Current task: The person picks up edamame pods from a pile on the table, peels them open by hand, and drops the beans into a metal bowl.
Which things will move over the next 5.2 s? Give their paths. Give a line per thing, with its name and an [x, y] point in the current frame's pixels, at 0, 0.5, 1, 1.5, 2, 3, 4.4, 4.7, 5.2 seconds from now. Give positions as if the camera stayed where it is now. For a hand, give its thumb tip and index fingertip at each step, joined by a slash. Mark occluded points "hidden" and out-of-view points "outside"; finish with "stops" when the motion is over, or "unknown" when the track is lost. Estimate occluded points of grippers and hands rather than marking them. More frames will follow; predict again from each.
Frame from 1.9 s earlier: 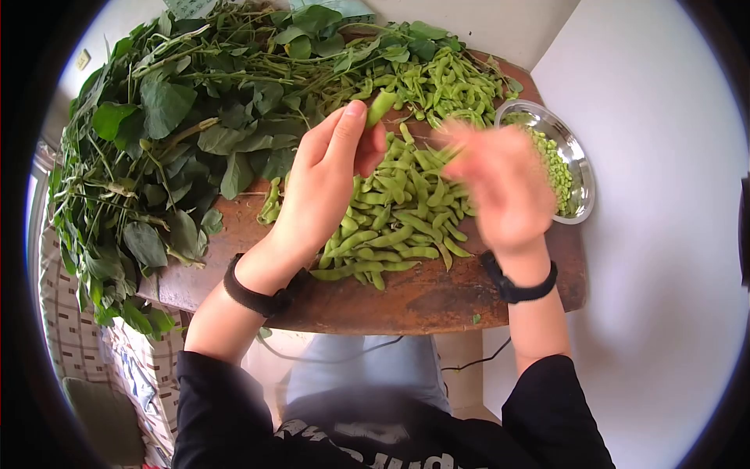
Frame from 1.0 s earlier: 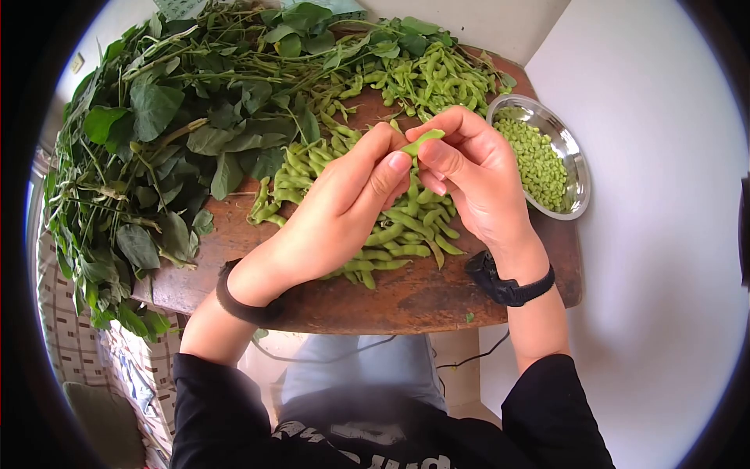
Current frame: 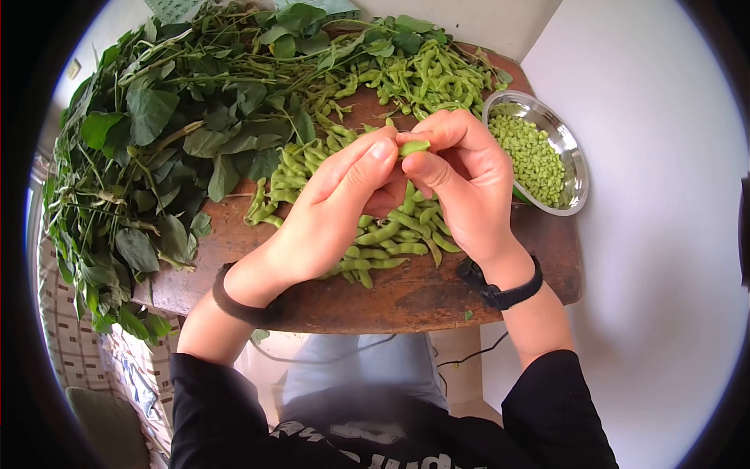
green edamame pod: [412, 148] [402, 148] [401, 149] [389, 153] [408, 168] [387, 155] hidden hidden [591, 128]
left hand: [390, 140]/[421, 155] [374, 138]/[400, 162] [379, 146]/[384, 167] [372, 130]/[372, 166] [396, 158]/[384, 175] [373, 147]/[360, 169] [368, 134]/[356, 163] [368, 136]/[359, 166] [378, 142]/[372, 174]
right hand: [403, 165]/[416, 150] [403, 165]/[406, 140] [385, 165]/[386, 133] [384, 168]/[388, 137] [396, 175]/[396, 157] [387, 161]/[377, 144] [535, 91]/[519, 86] [464, 106]/[457, 86] [584, 121]/[585, 105]

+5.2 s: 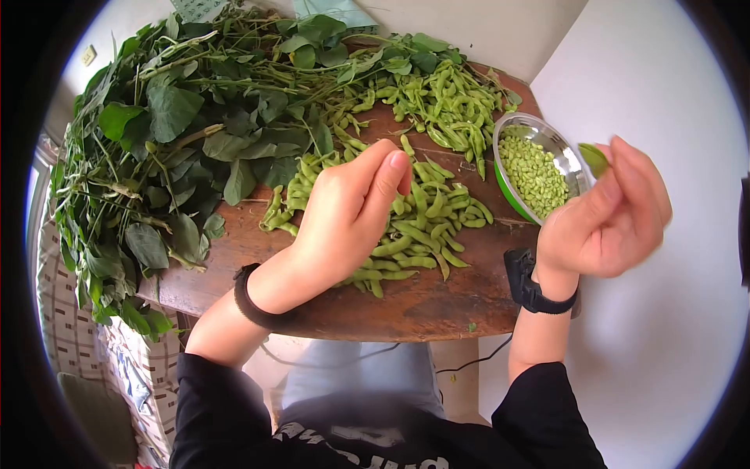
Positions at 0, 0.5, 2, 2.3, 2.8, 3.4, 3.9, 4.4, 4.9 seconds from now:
green edamame pod: hidden hidden [432, 166] [432, 171] [441, 176] [436, 170] [424, 169] [402, 156] [405, 159]
left hand: [403, 162]/[394, 190] [408, 175]/[396, 167] [411, 183]/[406, 173] [410, 189]/[403, 184] [424, 187]/[421, 205] [416, 171]/[415, 185] [411, 166]/[411, 179] [406, 160]/[398, 178] [407, 164]/[397, 188]
right hand: [588, 153]/[591, 140] [446, 181]/[440, 177] [434, 169]/[435, 161] [438, 172]/[437, 166] [452, 183]/[447, 164] [445, 177]/[437, 160] [435, 176]/[431, 164] [410, 195]/[421, 174] [420, 185]/[429, 176]

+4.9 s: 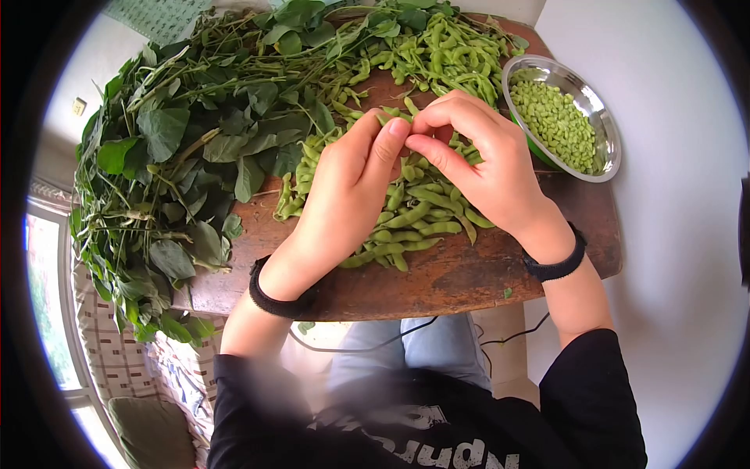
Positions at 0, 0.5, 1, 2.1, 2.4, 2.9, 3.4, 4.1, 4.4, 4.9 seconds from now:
green edamame pod: [396, 120] [397, 126] [401, 130] [417, 136] [410, 134] [412, 129] [412, 129] [393, 121] [399, 124] [429, 107]
left hand: [399, 124]/[396, 153] [408, 133]/[414, 147] [413, 137]/[417, 146] [429, 159]/[424, 147] [423, 159]/[406, 151] [422, 154]/[403, 152] [425, 152]/[412, 148] [409, 141]/[395, 143] [406, 140]/[392, 136] [418, 146]/[416, 142]
right hand: [417, 145]/[425, 133] [421, 141]/[428, 132] [429, 137]/[432, 134] [444, 118]/[433, 125] [418, 138]/[419, 122] [421, 128]/[425, 122] [417, 137]/[419, 114] [461, 92]/[467, 51] [412, 144]/[409, 96] [450, 100]/[442, 78]

